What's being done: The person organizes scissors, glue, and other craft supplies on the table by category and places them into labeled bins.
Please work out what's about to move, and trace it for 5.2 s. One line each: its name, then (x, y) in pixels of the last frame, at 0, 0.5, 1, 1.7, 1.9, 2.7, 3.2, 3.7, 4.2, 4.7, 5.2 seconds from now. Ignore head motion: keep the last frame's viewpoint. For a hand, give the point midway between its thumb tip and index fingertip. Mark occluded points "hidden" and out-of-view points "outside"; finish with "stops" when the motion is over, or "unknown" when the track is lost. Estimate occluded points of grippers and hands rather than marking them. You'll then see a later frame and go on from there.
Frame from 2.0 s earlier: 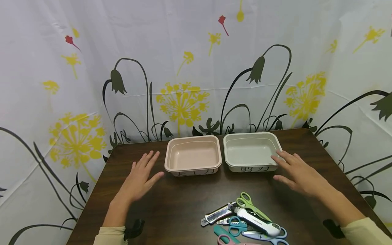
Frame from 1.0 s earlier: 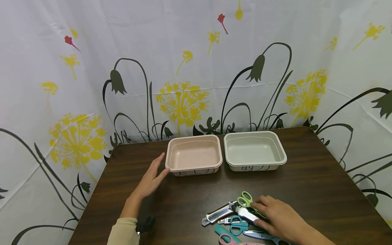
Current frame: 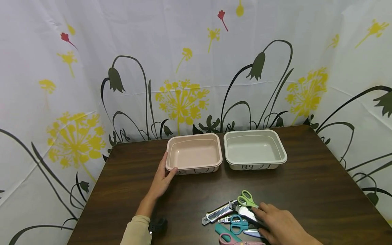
white and black utility knife: (256, 218) (249, 211) (230, 177) (210, 161) (209, 161) (204, 163) (201, 163) (201, 163) (200, 163) (198, 160) (199, 160)
right hand: (245, 219) (241, 209) (220, 176) (202, 159) (200, 160) (195, 161) (193, 161) (194, 161) (193, 161) (194, 162) (214, 172)

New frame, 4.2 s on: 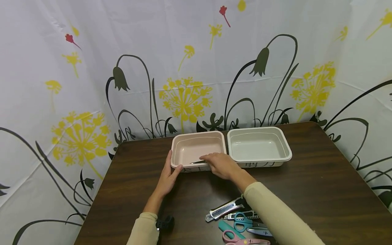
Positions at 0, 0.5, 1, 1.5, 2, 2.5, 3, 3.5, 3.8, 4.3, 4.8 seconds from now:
large silver and black utility knife: (225, 209) (225, 209) (225, 209) (225, 209) (226, 208) (226, 209) (225, 204) (226, 205) (225, 201) (223, 182) (217, 162)
green scissors: (256, 204) (256, 204) (256, 204) hidden hidden hidden (262, 195) (263, 195) (263, 195) hidden hidden
right hand: (196, 159) (197, 160) (217, 170) (225, 194) (225, 201) (225, 201) (226, 200) (227, 200) (226, 197) (222, 178) (218, 162)

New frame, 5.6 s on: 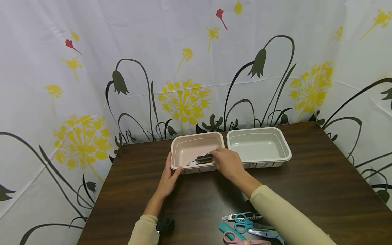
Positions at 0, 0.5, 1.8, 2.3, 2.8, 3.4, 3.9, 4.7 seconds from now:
large silver and black utility knife: (211, 159) (207, 157) (206, 157) stops
right hand: (205, 156) (200, 155) (198, 156) (197, 157) (199, 158) (209, 172) (227, 198) (237, 212)

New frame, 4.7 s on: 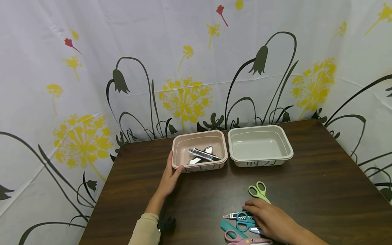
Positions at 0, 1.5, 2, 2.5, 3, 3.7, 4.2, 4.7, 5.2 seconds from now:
slim silver and black utility knife: (243, 216) (243, 209) (242, 202) (233, 188) (224, 169) (210, 157) (205, 158) (204, 163) (204, 164)
right hand: (238, 210) (241, 208) (240, 202) (231, 188) (222, 170) (207, 155) (202, 156) (201, 158) (202, 162)

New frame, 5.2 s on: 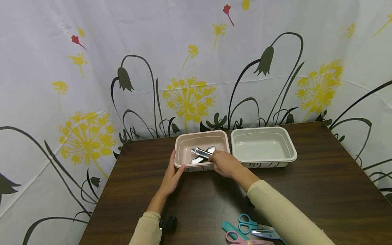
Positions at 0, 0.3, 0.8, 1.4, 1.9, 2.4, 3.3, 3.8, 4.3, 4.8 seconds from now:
teal utility knife: (236, 232) (236, 232) (236, 232) (236, 232) (236, 232) (236, 232) (235, 232) (234, 213) (232, 201) (234, 183)
pink scissors: (249, 242) (249, 242) (249, 242) (249, 242) (249, 242) (249, 242) (254, 236) (256, 232) (262, 223) (267, 213)
right hand: (204, 161) (204, 161) (204, 161) (203, 163) (213, 187) (221, 219) (226, 235) (224, 213) (218, 198) (221, 173)

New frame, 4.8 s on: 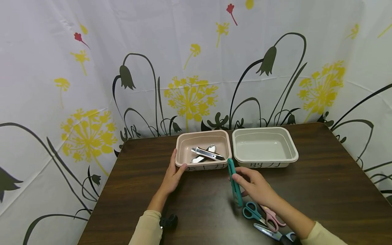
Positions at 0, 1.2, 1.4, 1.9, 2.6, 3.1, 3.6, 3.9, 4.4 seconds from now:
teal utility knife: (235, 182) (229, 172) (228, 170) (225, 154) (216, 144) (207, 144) (206, 146) (207, 148) (209, 149)
right hand: (223, 173) (220, 170) (220, 166) (217, 155) (211, 148) (205, 146) (203, 148) (204, 149) (205, 152)

